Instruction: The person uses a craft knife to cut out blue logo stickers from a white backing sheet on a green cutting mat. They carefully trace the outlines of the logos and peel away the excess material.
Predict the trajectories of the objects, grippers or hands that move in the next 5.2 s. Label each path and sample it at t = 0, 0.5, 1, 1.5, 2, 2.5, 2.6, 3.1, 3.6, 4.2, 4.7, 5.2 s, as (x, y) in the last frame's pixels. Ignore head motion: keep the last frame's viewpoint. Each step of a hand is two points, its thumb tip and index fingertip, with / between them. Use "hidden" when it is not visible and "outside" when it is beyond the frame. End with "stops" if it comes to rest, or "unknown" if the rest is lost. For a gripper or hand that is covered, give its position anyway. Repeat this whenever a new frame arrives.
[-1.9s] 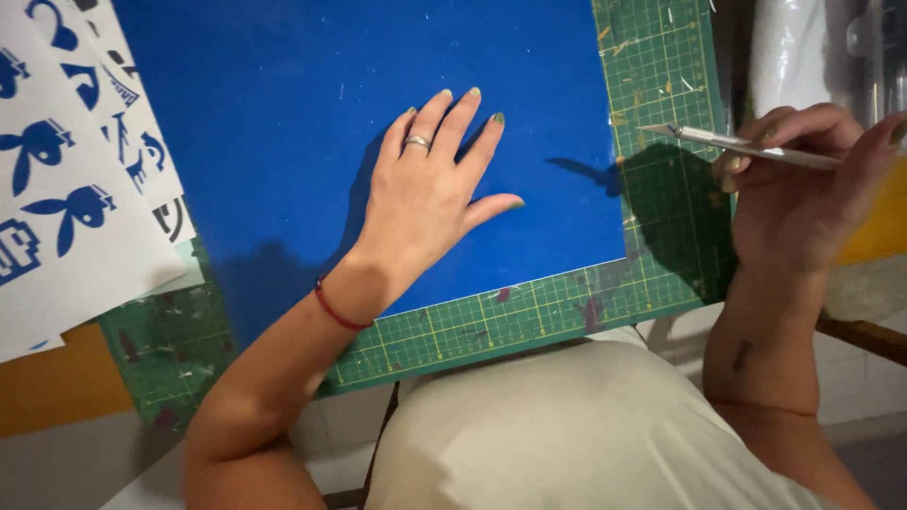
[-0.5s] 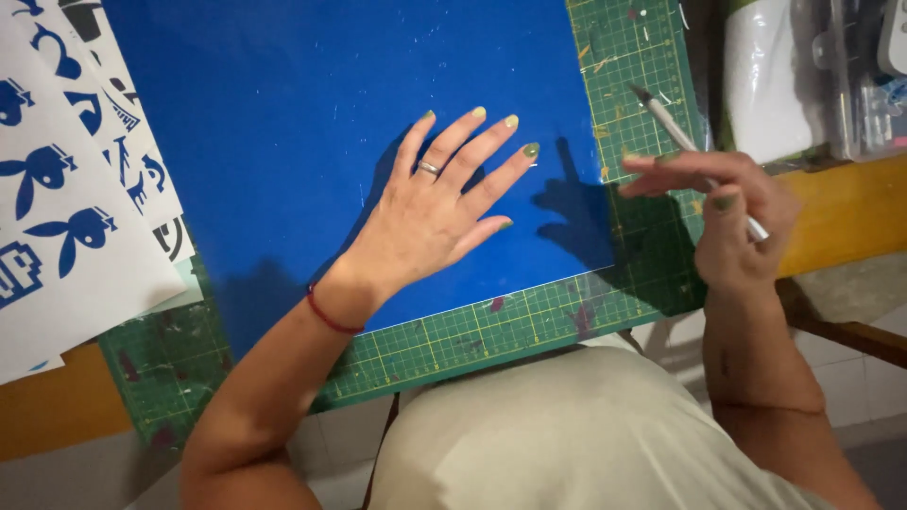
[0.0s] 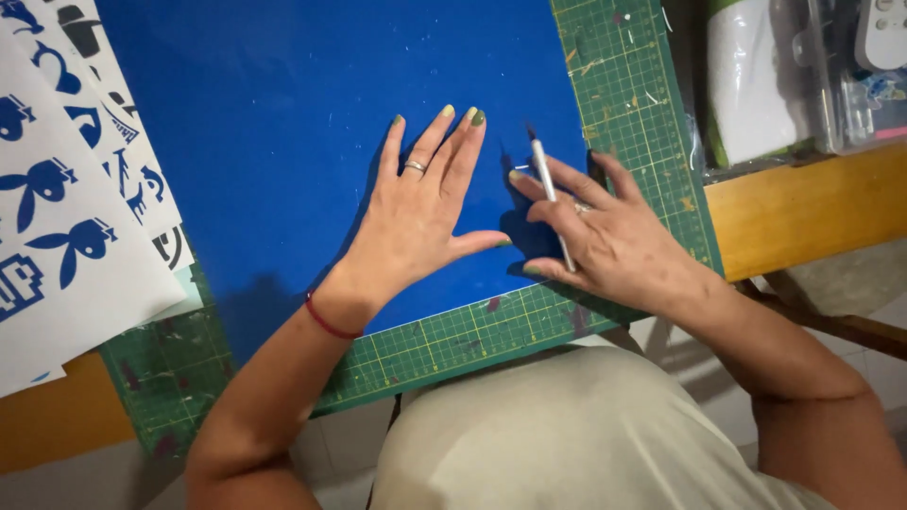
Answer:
silver craft knife: (551, 197) (563, 180) (639, 145) (630, 192) (636, 198) (645, 193) (645, 190) (657, 193) (659, 192) (645, 206) (643, 208) (650, 213)
left hand: (510, 238)/(483, 122) (511, 238)/(485, 121) (508, 236)/(483, 123) (493, 237)/(479, 140) (499, 235)/(513, 171) (570, 325)/(586, 298) (577, 309)/(590, 265) (579, 272)/(582, 198) (576, 261)/(580, 202) stops
right hand: (524, 270)/(536, 214) (530, 253)/(548, 196) (578, 206)/(608, 167) (602, 217)/(586, 203) (616, 225)/(595, 209) (628, 215)/(603, 208) (628, 215)/(604, 205) (639, 209)/(609, 202) (643, 212)/(611, 202) (644, 228)/(609, 194) (639, 222)/(608, 195) (646, 226)/(617, 187)

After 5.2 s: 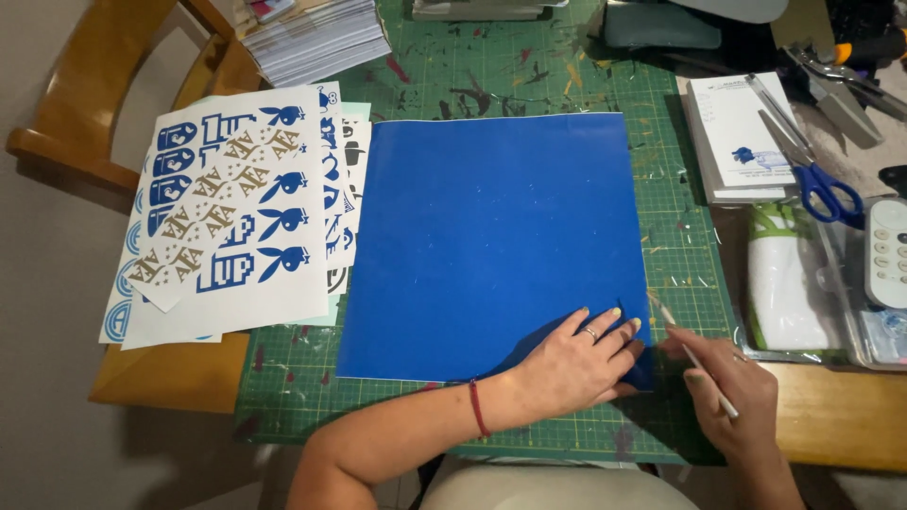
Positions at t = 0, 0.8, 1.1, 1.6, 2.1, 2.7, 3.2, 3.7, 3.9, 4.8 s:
silver craft knife: (696, 357) (686, 409) (693, 419) (698, 428) stops
left hand: (634, 390)/(641, 343) (634, 390)/(644, 367) (633, 385)/(647, 387) (644, 378)/(644, 383) (656, 384)/(654, 367) (652, 372)/(647, 375) (636, 365)/(637, 386) (647, 369)/(643, 374) (647, 367)/(642, 376) (643, 362)/(642, 380)
right hand: (692, 364)/(671, 333) (664, 427)/(658, 392) (674, 431)/(665, 403) (685, 458)/(675, 411) (700, 451)/(684, 418) (698, 446)/(681, 415) stops

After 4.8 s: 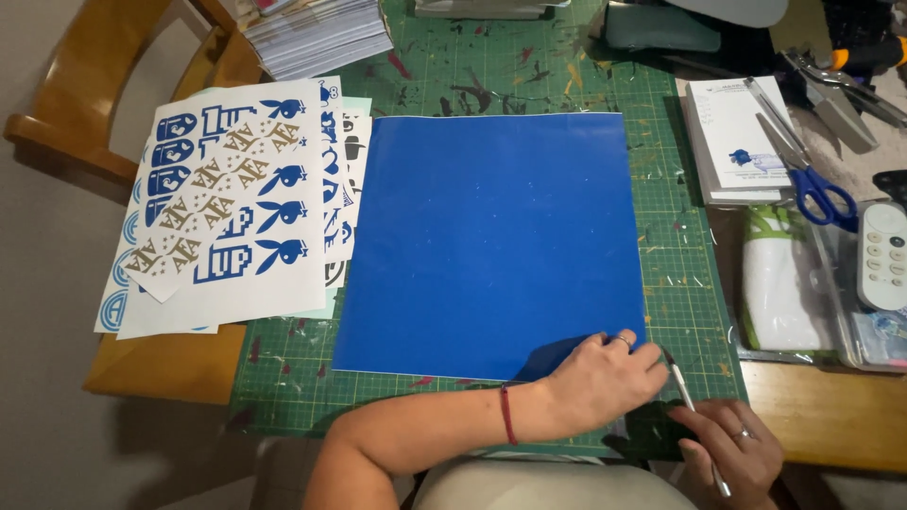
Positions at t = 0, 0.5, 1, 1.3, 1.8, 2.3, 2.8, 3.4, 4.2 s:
silver craft knife: (696, 422) (695, 422) (696, 423) (696, 423) (695, 420) (695, 421) (694, 421) (674, 392) (670, 389)
right hand: (689, 437)/(674, 413) (689, 438)/(674, 413) (689, 439)/(674, 414) (687, 436)/(674, 413) (688, 436)/(673, 412) (689, 438)/(673, 411) (689, 434)/(672, 411) (661, 402)/(652, 373) (654, 396)/(652, 387)

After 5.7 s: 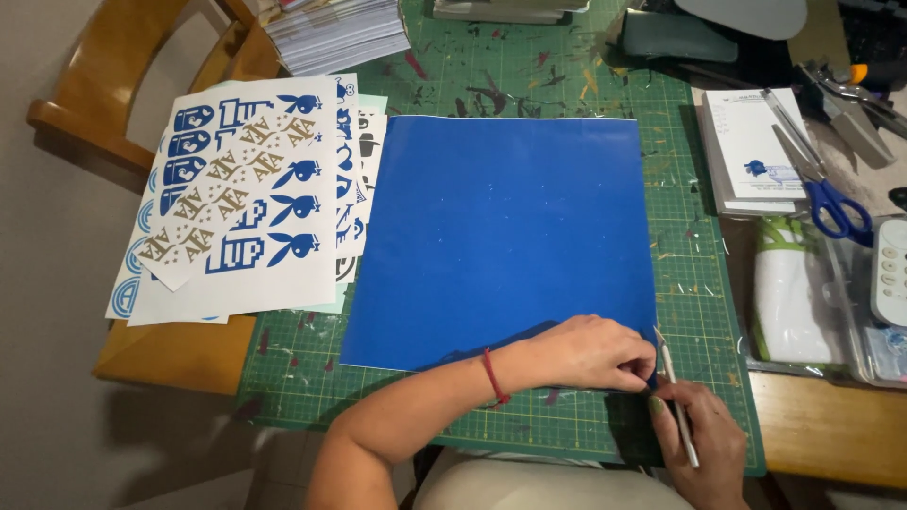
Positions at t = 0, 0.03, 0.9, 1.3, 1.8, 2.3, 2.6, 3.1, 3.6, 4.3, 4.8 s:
left hand: (641, 382)/(636, 382) (641, 382)/(636, 383) (644, 385)/(634, 382) (642, 384)/(635, 382) (646, 378)/(636, 381) (645, 381)/(634, 382) (644, 384)/(633, 381) (642, 388)/(637, 376) (640, 384)/(628, 386) (635, 367)/(636, 371) (658, 405)/(641, 390)
right hand: (660, 402)/(660, 396) (660, 402)/(660, 396) (660, 403)/(660, 396) (659, 403)/(660, 396) (660, 403)/(659, 396) (661, 403)/(660, 395) (661, 404)/(660, 394) (665, 404)/(660, 395) (663, 403)/(661, 396) (655, 393)/(655, 371) (653, 400)/(655, 389)

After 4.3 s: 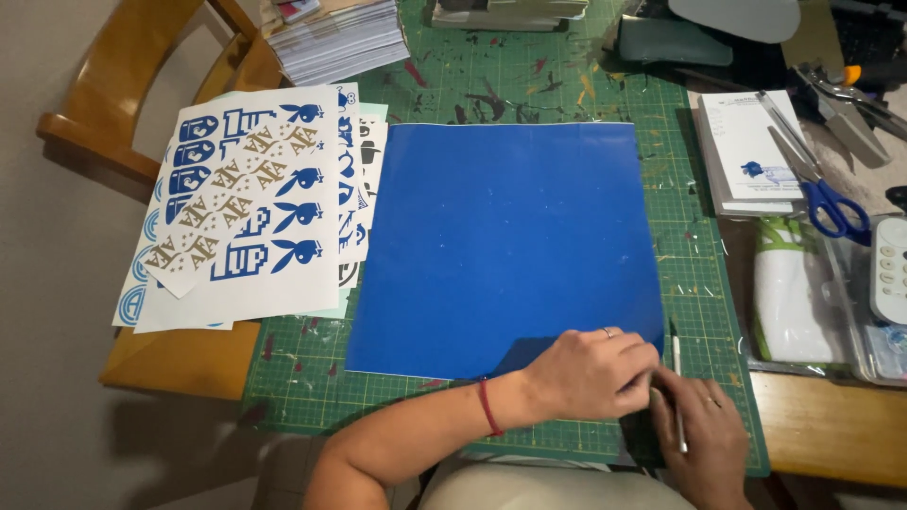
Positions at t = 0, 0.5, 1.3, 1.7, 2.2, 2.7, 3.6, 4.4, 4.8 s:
left hand: (637, 368)/(638, 372) (660, 406)/(643, 392) (661, 400)/(648, 388) (660, 399)/(648, 389) (658, 398)/(645, 392) (659, 392)/(643, 390) (662, 395)/(642, 388) (654, 379)/(646, 381) (648, 380)/(638, 388)
right hand: (658, 395)/(657, 373) (656, 402)/(658, 391) (658, 400)/(657, 391) (652, 400)/(657, 390) (654, 400)/(655, 387) (658, 401)/(657, 392) (656, 400)/(656, 389) (665, 399)/(659, 381) (665, 400)/(659, 381)

